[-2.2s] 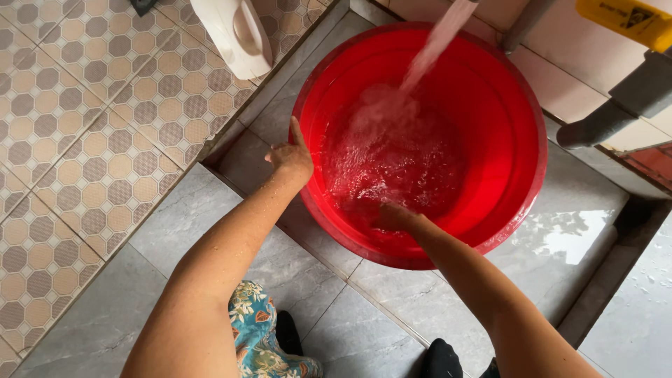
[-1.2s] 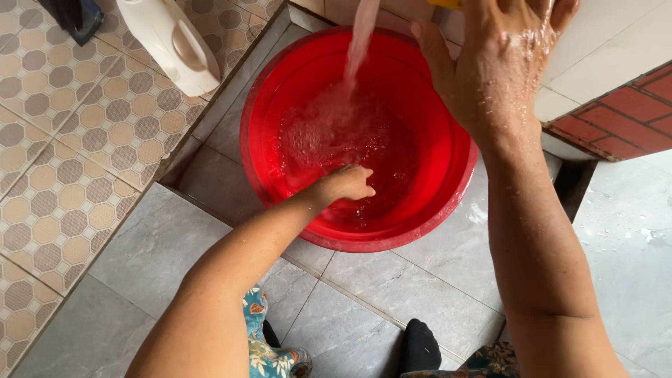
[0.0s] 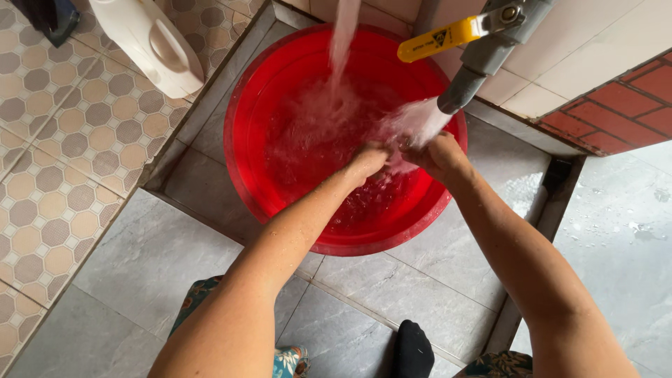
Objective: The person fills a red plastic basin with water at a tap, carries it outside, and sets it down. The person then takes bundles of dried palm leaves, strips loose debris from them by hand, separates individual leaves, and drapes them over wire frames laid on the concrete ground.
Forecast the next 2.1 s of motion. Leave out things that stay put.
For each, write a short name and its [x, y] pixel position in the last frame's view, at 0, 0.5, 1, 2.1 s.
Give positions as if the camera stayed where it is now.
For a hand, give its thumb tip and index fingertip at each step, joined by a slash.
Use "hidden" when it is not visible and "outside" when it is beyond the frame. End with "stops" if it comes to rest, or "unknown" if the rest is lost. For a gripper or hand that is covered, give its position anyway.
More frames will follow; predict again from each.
red plastic basin: [345, 140] [345, 140] [345, 140] [331, 157]
yellow tap lever: [440, 39] [440, 39] [440, 39] [407, 63]
left hand: [397, 146]/[402, 152] [426, 140]/[433, 135] [358, 148]/[358, 145] [238, 169]/[212, 126]
right hand: [412, 129]/[402, 126] [348, 183]/[349, 177] [414, 150]/[406, 151] [418, 95]/[421, 52]

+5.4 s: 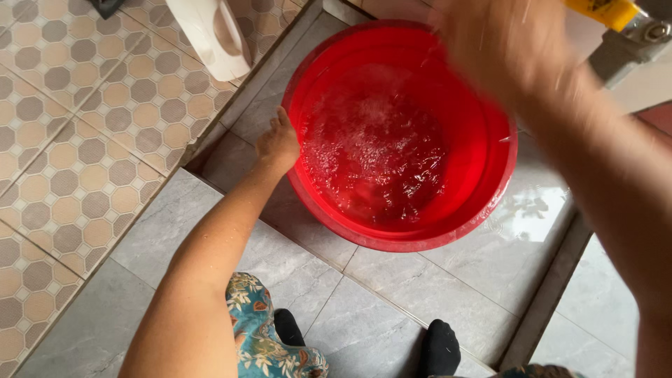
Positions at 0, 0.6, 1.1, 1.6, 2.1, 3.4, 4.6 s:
red plastic basin: [399, 136] [402, 138] [411, 175] [442, 221] [458, 224] [453, 226] [451, 226]
left hand: [294, 138]/[274, 102] [307, 135]/[282, 107] [315, 178]/[296, 158] [339, 214]/[321, 198] [353, 200]/[332, 189] [351, 192]/[332, 180] [350, 192]/[331, 174]
right hand: [429, 81]/[419, 45] [489, 180]/[504, 174] [513, 223]/[529, 216] [542, 273]/[560, 266] [546, 272]/[562, 265] [547, 274]/[548, 268] [544, 273]/[558, 265]

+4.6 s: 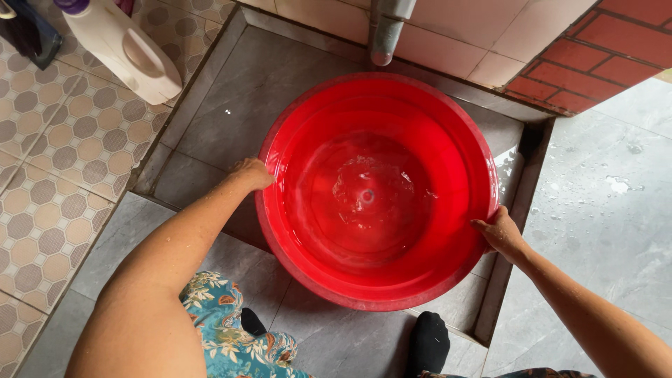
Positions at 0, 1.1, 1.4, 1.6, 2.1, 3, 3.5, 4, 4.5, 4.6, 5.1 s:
red plastic basin: [377, 191] [376, 191] [375, 191] [373, 191] [391, 203] [460, 239] [464, 244] [478, 247] [561, 255] [587, 256] outside
left hand: [275, 178]/[257, 166] [279, 159]/[259, 149] [279, 152]/[260, 142] [280, 151]/[260, 139] [292, 163]/[277, 157] [353, 178]/[339, 177] [360, 180]/[345, 176] [371, 190]/[352, 185] [450, 203]/[424, 200] [473, 201]/[447, 198] [596, 180]/[566, 177]
right hand: [473, 218]/[489, 209] [472, 217]/[490, 208] [471, 218]/[492, 209] [471, 220]/[490, 211] [494, 230]/[513, 220] [577, 288]/[595, 286] [583, 301]/[599, 295] [613, 295]/[623, 297] outside outside outside

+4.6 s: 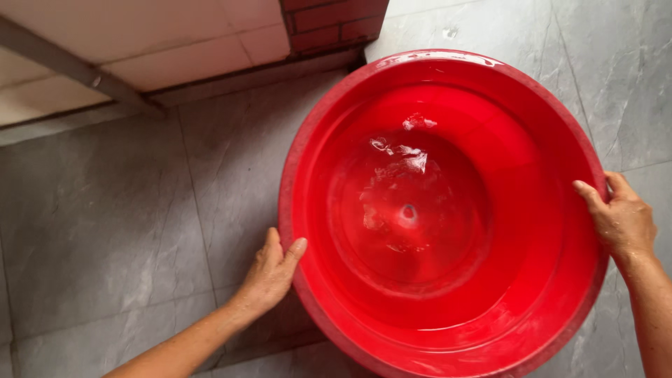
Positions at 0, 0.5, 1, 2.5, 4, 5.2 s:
red plastic basin: [443, 215] [548, 134] [612, 71] outside outside outside
left hand: [301, 240]/[281, 245] [407, 132]/[383, 142] [469, 57]/[441, 65] outside outside outside
right hand: [576, 186]/[597, 182] outside outside outside outside outside

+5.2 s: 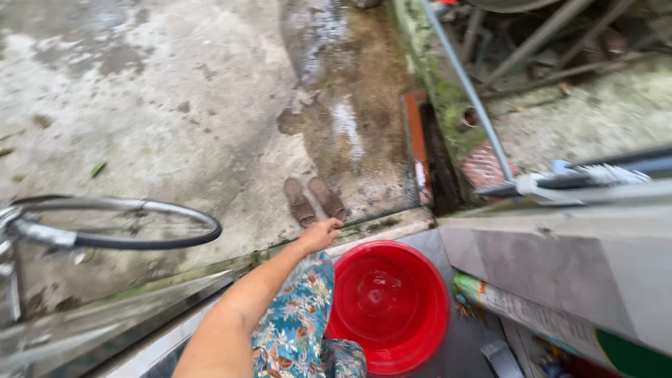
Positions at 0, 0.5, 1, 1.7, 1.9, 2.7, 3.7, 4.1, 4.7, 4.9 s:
red plastic basin: [383, 306] [383, 306] [383, 306] [383, 306] [383, 306] [383, 306] [357, 300] [343, 282] [337, 263] [335, 259]
left hand: [337, 234]/[339, 225] [264, 195]/[264, 188] [361, 149]/[368, 149] [357, 172]/[360, 176] [363, 169]/[366, 173] [386, 262]/[395, 268] [361, 254]/[385, 251] [342, 233]/[364, 227] [360, 222]/[369, 220] [387, 244]/[383, 242]
right hand: [416, 339]/[424, 335] [379, 333]/[383, 335] [326, 319]/[330, 322] [265, 320]/[267, 318] [272, 285]/[274, 283] [325, 285]/[311, 287] [316, 287]/[303, 293] [301, 272]/[289, 278] [297, 229]/[285, 232] [299, 219]/[288, 222]

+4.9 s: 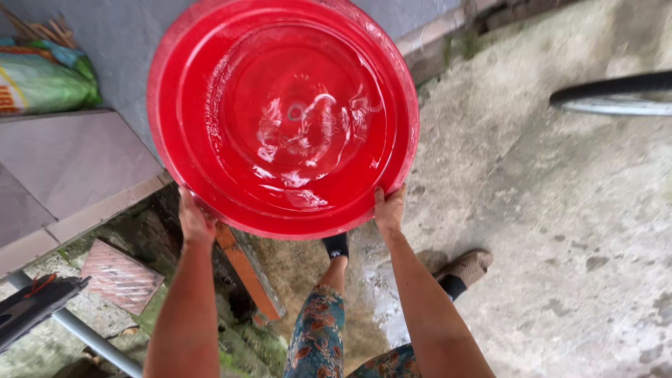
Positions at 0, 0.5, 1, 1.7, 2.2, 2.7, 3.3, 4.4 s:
red plastic basin: [284, 113] [313, 135] [352, 161] [363, 173] [451, 216] [559, 273] outside outside
left hand: [181, 175]/[201, 169] [235, 212]/[240, 200] [272, 217]/[282, 213] [262, 196]/[276, 188] [372, 197]/[371, 190] [519, 232]/[510, 228] outside/[662, 271] outside
right hand: [376, 174]/[398, 161] [408, 186]/[425, 172] [436, 197]/[451, 187] [446, 211]/[457, 208] [492, 277]/[501, 278] [567, 328]/[572, 334] [662, 374]/outside outside

